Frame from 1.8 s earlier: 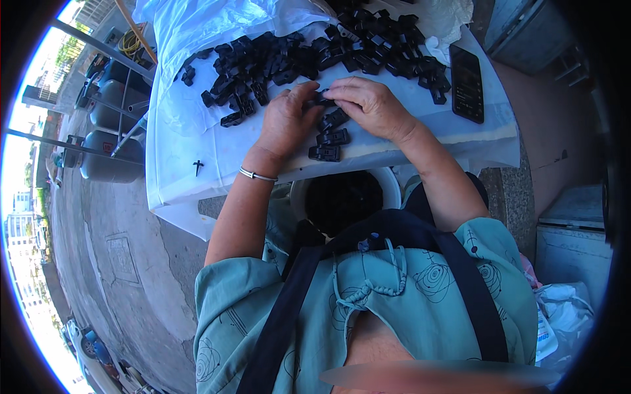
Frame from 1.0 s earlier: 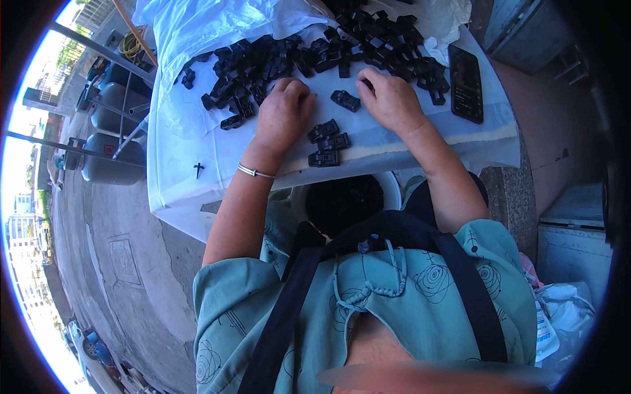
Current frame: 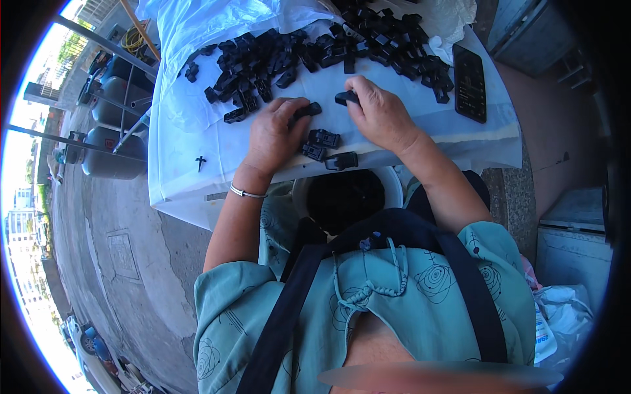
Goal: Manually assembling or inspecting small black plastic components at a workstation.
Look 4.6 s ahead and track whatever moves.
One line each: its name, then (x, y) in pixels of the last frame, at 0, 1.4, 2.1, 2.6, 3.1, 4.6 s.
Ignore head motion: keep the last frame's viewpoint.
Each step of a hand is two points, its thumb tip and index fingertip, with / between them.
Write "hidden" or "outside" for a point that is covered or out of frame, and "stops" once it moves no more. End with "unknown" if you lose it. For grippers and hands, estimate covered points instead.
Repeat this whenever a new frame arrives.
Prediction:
black plastic buckle: (347, 98) (313, 117) (336, 137) stops
black plastic insert: hidden (289, 82) (304, 92) (302, 106) hidden hidden
black plastic buckle: hidden hidden (348, 59) (338, 103) (301, 120) (320, 128)
left hand: (306, 120)/(304, 103) (294, 83)/(285, 73) (305, 96)/(295, 87) (296, 112)/(299, 94) (313, 127)/(305, 92) (302, 112)/(294, 94)
right hand: (351, 104)/(347, 88) (328, 121)/(315, 113) (345, 62)/(349, 48) (349, 102)/(343, 91) (324, 121)/(312, 113) (321, 89)/(312, 75)

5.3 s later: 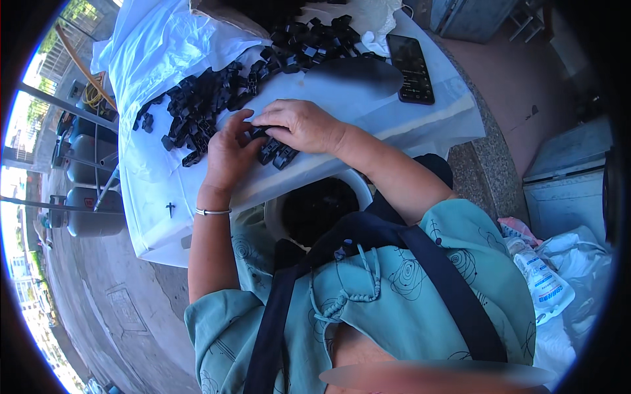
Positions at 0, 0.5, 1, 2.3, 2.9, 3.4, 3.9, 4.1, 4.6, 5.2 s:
black plastic buckle: (258, 132) (258, 136) (282, 178) stops
black plastic insert: hidden hidden (253, 116) (267, 121) (245, 130) (264, 145) (274, 140) hidden hidden hidden
black plastic buckle: hidden hidden hidden (272, 117) (298, 120) (286, 123) (275, 126) (253, 148) (256, 179) (256, 179)
black plastic insert: hidden hidden hidden hidden hidden hidden (245, 108) (245, 108) (252, 107) (255, 117)
black plastic buckle: hidden hidden hidden hidden hidden hidden hidden hidden (290, 100) (284, 123)
left hand: (261, 141)/(249, 113) (259, 143)/(248, 116) (250, 120)/(245, 109) (277, 126)/(267, 109) (260, 139)/(244, 113) (265, 149)/(265, 132) (270, 152)/(260, 122) (270, 151)/(258, 121) (253, 116)/(250, 99) (245, 113)/(243, 115)
right hand: (268, 131)/(255, 122) (275, 139)/(262, 128) (312, 77)/(308, 51) (289, 102)/(288, 93) (307, 124)/(308, 117) (305, 134)/(281, 114) (291, 126)/(276, 110) (281, 144)/(263, 135) (302, 112)/(291, 95) (298, 109)/(296, 103)

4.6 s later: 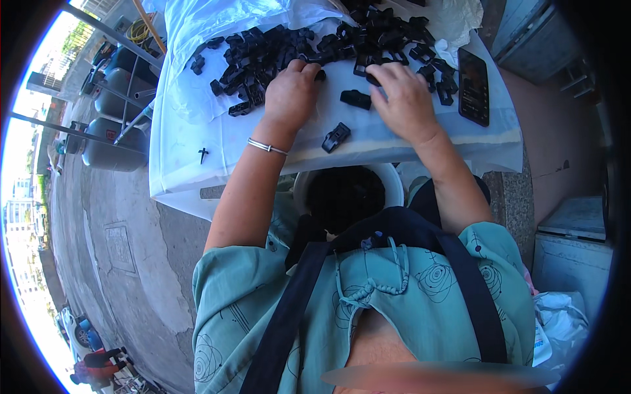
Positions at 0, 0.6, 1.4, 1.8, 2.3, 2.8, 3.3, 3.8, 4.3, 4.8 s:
black plastic insert: (317, 75) (317, 86) (318, 96) hidden hidden hidden hidden hidden hidden hidden
black plastic buckle: (375, 78) (359, 97) (343, 101) (317, 104) (329, 111) (341, 138) (341, 138) (341, 138) (341, 138) hidden
black plastic insert: hidden hidden (242, 108) (242, 108) (248, 107) (300, 97) (302, 103) (303, 114) hidden hidden
black plastic buckle: hidden hidden (388, 78) (388, 78) (388, 78) (367, 78) (369, 102) (336, 121) (309, 119) (338, 106)
black plastic buckle: hidden hidden hidden hidden hidden hidden (360, 65) (360, 65) (360, 65) (361, 83)
left hand: (315, 84)/(317, 67) (309, 79)/(304, 80) (314, 103)/(310, 81) (324, 115)/(319, 85) (255, 116)/(248, 101) (282, 99)/(281, 96) (304, 111)/(302, 96) (297, 125)/(297, 96) (301, 127)/(299, 96) (298, 104)/(295, 93)
right hand: (367, 95)/(361, 75) (363, 91)/(362, 84) (351, 114)/(341, 97) (341, 108)/(324, 96) (348, 113)/(336, 97) (361, 93)/(359, 72) (372, 113)/(366, 98) (341, 122)/(333, 103) (325, 128)/(312, 112) (354, 81)/(350, 69)

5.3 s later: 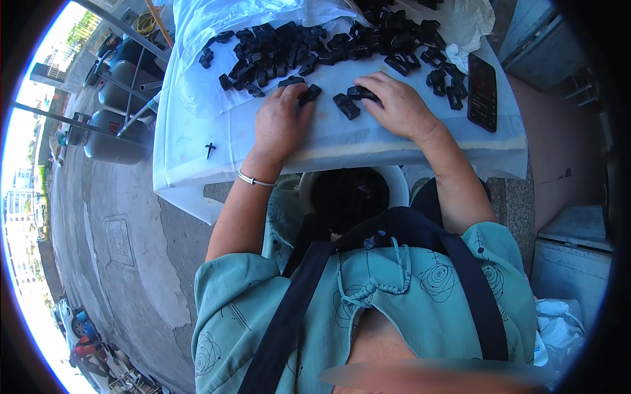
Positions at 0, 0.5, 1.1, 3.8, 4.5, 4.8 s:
black plastic buckle: (362, 94) (325, 106) (336, 112) hidden hidden hidden
black plastic buckle: hidden hidden hidden (316, 100) (316, 114) (331, 122)
left hand: (311, 104)/(303, 87) (326, 116)/(322, 86) (297, 92)/(292, 81) (326, 112)/(320, 69) (273, 101)/(281, 90) (307, 117)/(316, 107)
right hand: (366, 94)/(360, 80) (343, 107)/(329, 97) (350, 110)/(339, 92) (340, 108)/(325, 91) (343, 110)/(333, 93) (334, 66)/(329, 52)

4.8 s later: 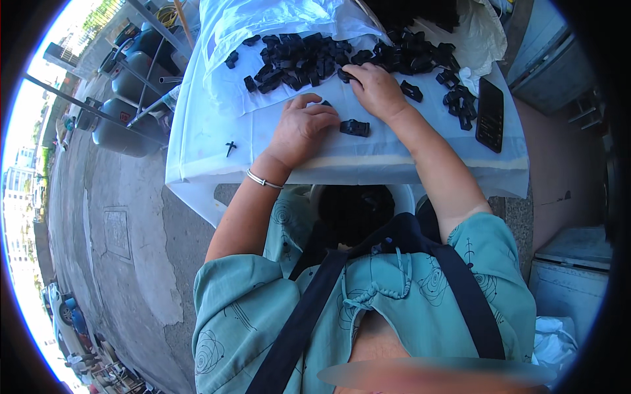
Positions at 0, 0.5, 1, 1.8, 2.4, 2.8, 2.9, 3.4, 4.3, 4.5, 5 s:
black plastic buckle: (346, 75) (341, 108) (332, 112) (355, 137) stops
black plastic buckle: (411, 91) (411, 91) (411, 91) (395, 99) (341, 106) (337, 104) (336, 104) (361, 120) stops
black plastic buckle: hidden hidden hidden hidden hidden hidden hidden hidden (383, 95) (388, 90) (369, 99)
left hand: (322, 127)/(332, 119) (330, 123)/(326, 93) (330, 123)/(329, 100) (327, 111)/(330, 89) (338, 119)/(335, 87) (339, 118)/(336, 89) (340, 118)/(335, 89) (311, 93)/(307, 73) (321, 90)/(306, 82) (314, 96)/(305, 87) (343, 113)/(344, 87)
right hand: (351, 81)/(347, 67) (349, 109)/(337, 94) (345, 123)/(334, 109) (402, 98)/(392, 81) (352, 107)/(339, 97) (344, 104)/(335, 95) (345, 108)/(336, 96) (377, 89)/(369, 72) (379, 93)/(371, 81) (380, 93)/(373, 80) (362, 103)/(354, 83)

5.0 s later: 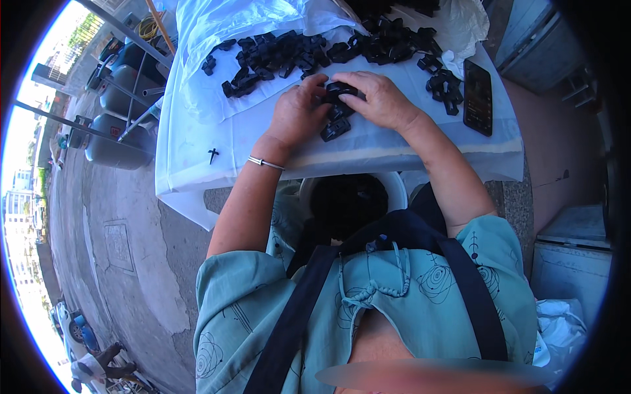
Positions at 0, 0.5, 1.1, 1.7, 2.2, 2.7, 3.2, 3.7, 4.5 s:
black plastic buckle: (340, 91) (330, 98) (342, 129) stops
black plastic insert: (311, 79) (311, 79) (322, 91) (333, 98) hidden hidden hidden hidden hidden
black plastic buckle: hidden hidden (359, 72) (365, 100) (329, 106) (353, 109) stops
black plastic insert: hidden hidden hidden hidden hidden hidden (321, 94) (343, 102) hidden
black plastic buckle: hidden hidden hidden hidden hidden (380, 67) (353, 101) (360, 92) (343, 100)
left hand: (327, 108)/(325, 81) (318, 103)/(318, 80) (317, 99)/(318, 81) (332, 106)/(329, 86) (328, 112)/(330, 80) (319, 72)/(324, 54) (322, 109)/(326, 88) (330, 110)/(335, 95) (327, 105)/(332, 82)
right hand: (345, 95)/(336, 76) (340, 110)/(328, 91) (359, 77)/(357, 58) (371, 103)/(364, 86) (350, 114)/(335, 98) (385, 67)/(385, 55) (364, 109)/(364, 99) (364, 99)/(361, 79) (358, 109)/(345, 92)

